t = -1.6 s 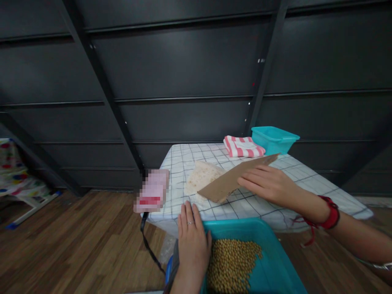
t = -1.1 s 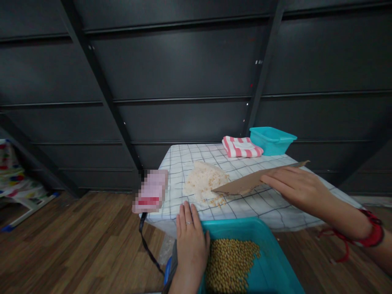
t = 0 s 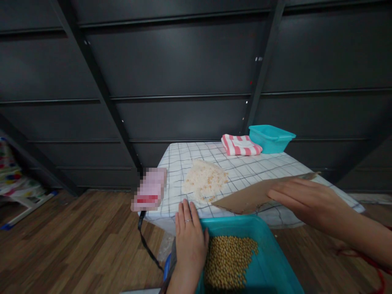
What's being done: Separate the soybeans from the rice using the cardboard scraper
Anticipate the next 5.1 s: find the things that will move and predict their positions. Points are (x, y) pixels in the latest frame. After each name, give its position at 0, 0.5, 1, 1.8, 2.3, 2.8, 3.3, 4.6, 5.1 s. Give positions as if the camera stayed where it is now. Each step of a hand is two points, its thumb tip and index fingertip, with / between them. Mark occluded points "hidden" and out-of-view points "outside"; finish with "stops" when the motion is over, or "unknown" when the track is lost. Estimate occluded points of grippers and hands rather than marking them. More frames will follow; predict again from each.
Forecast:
brown cardboard scraper: (263, 192) (262, 189) (262, 191) (262, 191) (268, 196) (273, 192) (272, 196) (286, 192) (287, 197)
right hand: (286, 192)/(269, 198) (288, 189)/(268, 192) (287, 190)/(267, 194) (286, 190)/(266, 193) (293, 200)/(274, 201) (296, 192)/(274, 195) (298, 199)/(278, 203) (315, 194)/(289, 198) (320, 200)/(292, 200)

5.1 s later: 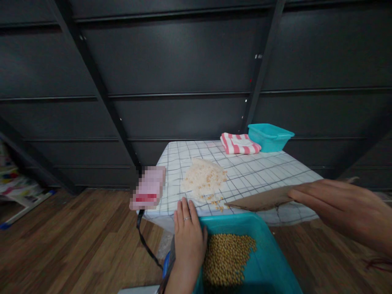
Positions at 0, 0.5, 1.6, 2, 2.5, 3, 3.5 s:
brown cardboard scraper: (285, 194) (279, 190) (277, 188) (281, 190) (281, 191) (275, 182) (280, 188)
right hand: (319, 197)/(291, 198) (309, 191)/(281, 194) (304, 189)/(278, 189) (311, 191)/(286, 191) (311, 191)/(285, 195) (299, 178)/(275, 179) (309, 188)/(281, 189)

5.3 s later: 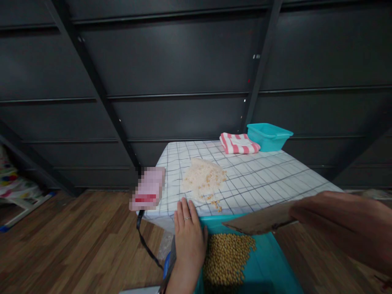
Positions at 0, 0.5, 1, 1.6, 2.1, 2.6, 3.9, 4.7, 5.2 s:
brown cardboard scraper: hidden (274, 198) (278, 209) (275, 190) (266, 197) (263, 195) (267, 197) (253, 190) (265, 195)

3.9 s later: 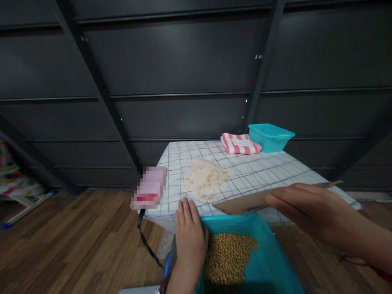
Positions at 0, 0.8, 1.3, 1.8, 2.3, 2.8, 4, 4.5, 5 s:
brown cardboard scraper: (270, 198) (255, 190) (267, 195) (275, 199) (270, 202) (246, 188) (256, 190) (269, 201) (262, 200)
right hand: (278, 202)/(274, 210) (269, 189)/(254, 194) (279, 197)/(267, 203) (288, 201)/(287, 214) (283, 207)/(275, 216) (253, 198)/(245, 198) (270, 192)/(257, 197) (275, 202)/(274, 208) unknown

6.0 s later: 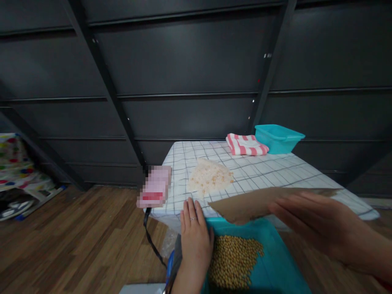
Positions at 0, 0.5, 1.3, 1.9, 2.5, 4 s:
brown cardboard scraper: (271, 203) (259, 186) (268, 174) (301, 184) (299, 196) (288, 201)
right hand: (286, 210)/(267, 216) (269, 190)/(257, 191) (281, 171)/(264, 172) (326, 182)/(296, 182) (329, 198)/(298, 199) (302, 204)/(290, 212)

